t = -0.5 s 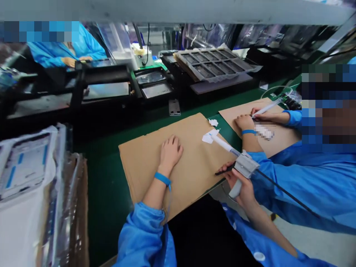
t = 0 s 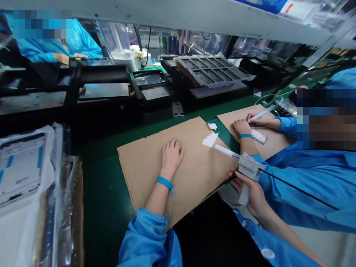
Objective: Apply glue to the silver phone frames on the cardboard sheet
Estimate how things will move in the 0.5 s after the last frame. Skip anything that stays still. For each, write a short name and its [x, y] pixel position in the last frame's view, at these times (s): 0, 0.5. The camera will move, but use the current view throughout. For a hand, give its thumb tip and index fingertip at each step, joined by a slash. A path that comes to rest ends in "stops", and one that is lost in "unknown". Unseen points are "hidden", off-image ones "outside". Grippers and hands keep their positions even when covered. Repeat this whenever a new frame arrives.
gray glue gun with white nozzle: [234, 164] [223, 160]
thin black pick tool: [219, 170] [211, 166]
left hand: [180, 149]/[180, 143] [186, 169]/[183, 166]

